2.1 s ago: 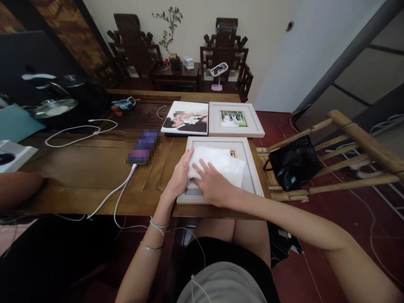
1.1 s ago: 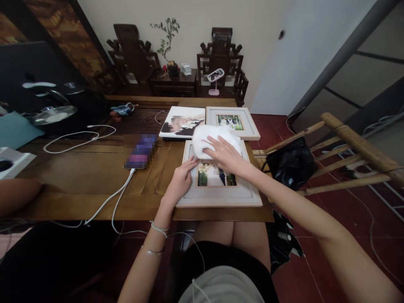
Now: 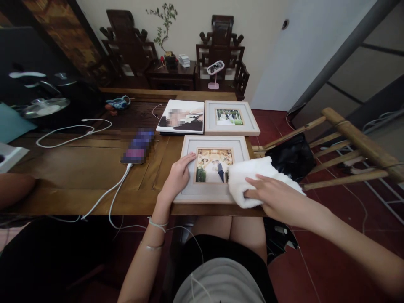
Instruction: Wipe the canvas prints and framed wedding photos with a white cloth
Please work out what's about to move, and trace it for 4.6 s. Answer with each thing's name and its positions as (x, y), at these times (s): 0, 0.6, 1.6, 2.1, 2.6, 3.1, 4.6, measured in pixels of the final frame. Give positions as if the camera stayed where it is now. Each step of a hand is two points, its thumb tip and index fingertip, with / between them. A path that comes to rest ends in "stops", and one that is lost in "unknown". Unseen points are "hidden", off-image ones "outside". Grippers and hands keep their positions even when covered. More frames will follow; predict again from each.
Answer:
white cloth: (260, 180) (260, 168) (215, 134) (220, 190) (235, 136) (240, 189) (252, 184)
framed wedding photo with golden backdrop: (215, 168) (215, 167) (216, 168) (217, 167) (216, 167) (215, 168) (263, 112)
left hand: (186, 166)/(198, 156) (186, 167)/(198, 157) (190, 160)/(194, 152) (190, 163)/(195, 154) (189, 164)/(195, 156) (190, 168)/(181, 153) (213, 118)/(221, 123)
right hand: (267, 197)/(246, 196) (257, 185)/(242, 180) (219, 152)/(202, 149) (226, 207)/(204, 209) (236, 150)/(221, 148) (255, 212)/(228, 209) (310, 145)/(309, 134)

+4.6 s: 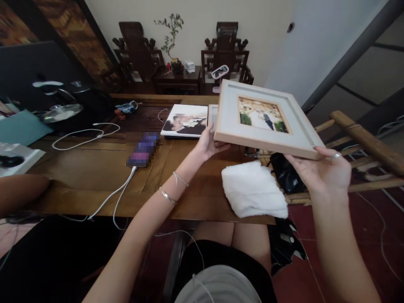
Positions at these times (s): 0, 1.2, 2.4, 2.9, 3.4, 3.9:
framed wedding photo with golden backdrop: (264, 117) (248, 110) (234, 115) stops
left hand: (215, 123)/(223, 127) (218, 132)/(217, 133) (217, 133)/(218, 135) stops
right hand: (314, 151)/(313, 140) (277, 126)/(279, 122) (260, 125)/(263, 127) (259, 127)/(261, 130) (260, 127)/(259, 129) (258, 128)/(257, 130)

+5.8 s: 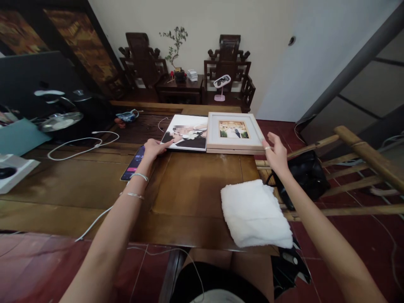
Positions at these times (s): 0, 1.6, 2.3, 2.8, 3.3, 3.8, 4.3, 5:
white cloth: (255, 214) (320, 204) (240, 207) (239, 200) (243, 196) (238, 166) (243, 196) (245, 197)
white canvas print of wedding couple close-up: (186, 132) (177, 202) (203, 207) (205, 202) (208, 198) (212, 186) stops
left hand: (173, 142)/(165, 147) (134, 204)/(134, 193) (179, 180)/(178, 178) unknown
right hand: (264, 142)/(267, 133) (362, 184)/(343, 174) (233, 235)/(229, 236) (246, 224)/(229, 225) (249, 219)/(231, 217) (238, 178)/(222, 171) (252, 221)/(231, 216) (253, 224)/(232, 218)

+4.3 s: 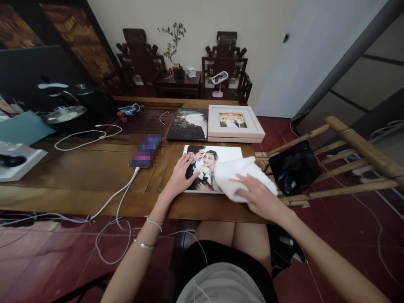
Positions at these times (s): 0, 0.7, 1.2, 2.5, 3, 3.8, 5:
white cloth: (244, 178) (246, 179) (239, 153) (234, 153) (233, 184) (230, 184) (226, 191)
left hand: (199, 172)/(195, 156) (196, 167)/(195, 155) (194, 167)/(196, 155) (192, 166)/(194, 155) stops
right hand: (253, 197)/(233, 194) (253, 199)/(234, 195) (243, 167)/(229, 161) (237, 166)/(222, 161) (238, 202)/(216, 198) (233, 202)/(210, 196) (227, 208)/(204, 203)

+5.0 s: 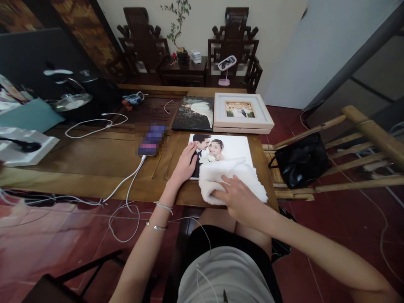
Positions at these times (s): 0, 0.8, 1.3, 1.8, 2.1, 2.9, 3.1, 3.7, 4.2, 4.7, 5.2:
white cloth: (231, 181) (224, 157) (227, 154) (211, 166) (241, 173) (220, 135) (236, 138) (252, 168) (246, 138) (251, 179) (242, 139)
left hand: (197, 155)/(200, 145) (194, 155)/(200, 145) (195, 155)/(200, 145) (182, 148)/(190, 136) (200, 155)/(202, 146) (200, 157)/(203, 149) (200, 157)/(203, 148) stops
right hand: (232, 197)/(209, 192) (220, 170)/(205, 165) (225, 167)/(210, 162) (210, 182)/(195, 183) (249, 193)/(226, 188) (219, 141)/(207, 138) (239, 141)/(225, 135) (260, 186)/(240, 181) (251, 148)/(236, 144) (264, 199)/(238, 194) (247, 151)/(231, 145)

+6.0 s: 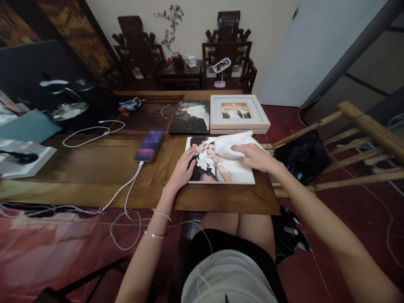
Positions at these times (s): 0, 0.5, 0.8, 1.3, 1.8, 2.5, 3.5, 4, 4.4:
white cloth: (239, 145) (244, 169) (244, 176) (237, 147) (242, 171) (238, 175) (235, 179) (225, 142) (229, 177)
right hand: (247, 158)/(230, 154) (252, 190)/(229, 183) (255, 194)/(233, 188) (239, 161)/(222, 156) (251, 190)/(226, 183) (246, 196)/(221, 190) (242, 200)/(216, 194) (218, 151)/(210, 148) (234, 196)/(211, 189)

